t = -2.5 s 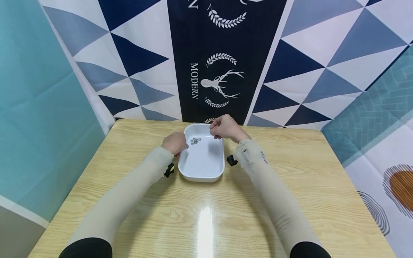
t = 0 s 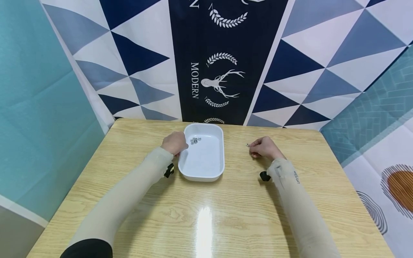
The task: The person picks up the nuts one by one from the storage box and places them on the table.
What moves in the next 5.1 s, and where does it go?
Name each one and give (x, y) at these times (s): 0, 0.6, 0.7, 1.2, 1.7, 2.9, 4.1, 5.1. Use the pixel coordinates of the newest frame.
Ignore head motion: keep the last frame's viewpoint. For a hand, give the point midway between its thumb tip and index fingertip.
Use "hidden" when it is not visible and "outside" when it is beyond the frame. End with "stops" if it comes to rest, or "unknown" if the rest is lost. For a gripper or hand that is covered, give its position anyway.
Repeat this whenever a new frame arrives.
right hand: (257, 149) (258, 148) (258, 148) (258, 148) (258, 148) (255, 135) (223, 122) (204, 130)

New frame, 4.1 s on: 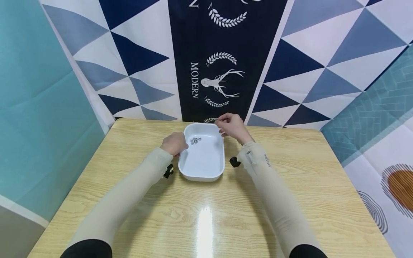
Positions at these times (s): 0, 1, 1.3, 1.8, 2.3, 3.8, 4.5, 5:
large metal nut: (196, 141) (196, 141) (196, 141) (196, 141) (195, 141) (197, 142) (208, 132) (224, 128)
right hand: (223, 122) (204, 130) (202, 134) (203, 140) (202, 142) (205, 144) (215, 133) (231, 130)

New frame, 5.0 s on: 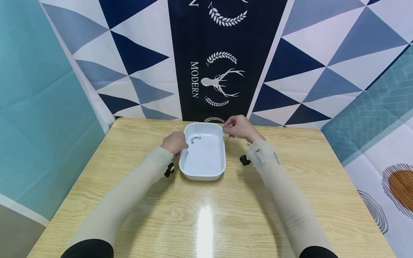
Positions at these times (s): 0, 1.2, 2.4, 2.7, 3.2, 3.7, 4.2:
large metal nut: (224, 128) (251, 143) (253, 143) stops
right hand: (231, 129) (258, 144) (260, 141) (256, 137) (244, 128) (230, 121) (219, 122)

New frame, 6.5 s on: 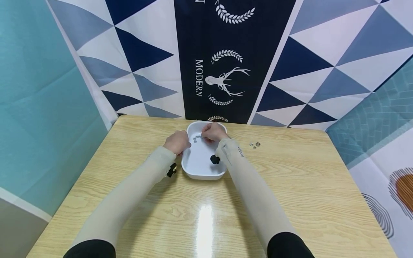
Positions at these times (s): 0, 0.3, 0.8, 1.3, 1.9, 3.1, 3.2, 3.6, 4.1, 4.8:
small metal nut: (202, 137) (202, 137) (202, 137) (202, 138) (204, 132) (228, 131) (232, 132) (242, 139) (253, 146) (259, 149)
right hand: (209, 135) (209, 136) (209, 139) (210, 139) (211, 134) (235, 134) (239, 135) (249, 141) (260, 149) (265, 150)

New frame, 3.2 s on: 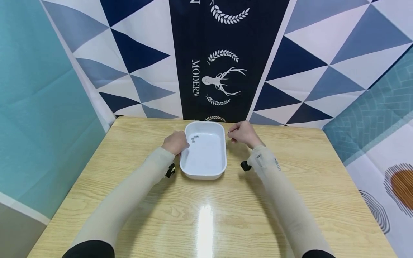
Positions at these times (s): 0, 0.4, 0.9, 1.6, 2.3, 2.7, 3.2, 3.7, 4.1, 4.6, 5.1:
small metal nut: (229, 132) (239, 138) (250, 145) (257, 148) stops
right hand: (236, 134) (246, 140) (258, 148) (263, 149) (264, 151) (263, 151) (263, 152) (256, 144) (247, 133) (236, 125) (225, 122)

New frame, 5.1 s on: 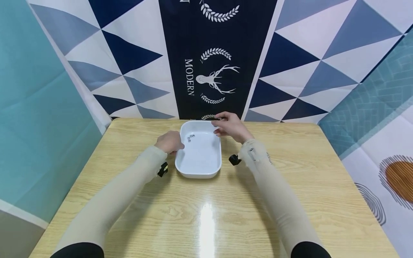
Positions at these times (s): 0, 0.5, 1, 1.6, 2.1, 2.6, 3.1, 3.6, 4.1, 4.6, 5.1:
small metal nut: (194, 135) (194, 135) (194, 135) (194, 135) (194, 135) (194, 135) (193, 136) (192, 136) (194, 136) (199, 131) (215, 125)
right hand: (220, 120) (214, 122) (208, 125) (202, 128) (201, 132) (200, 134) (200, 136) (201, 138) (202, 138) (207, 131) (222, 126)

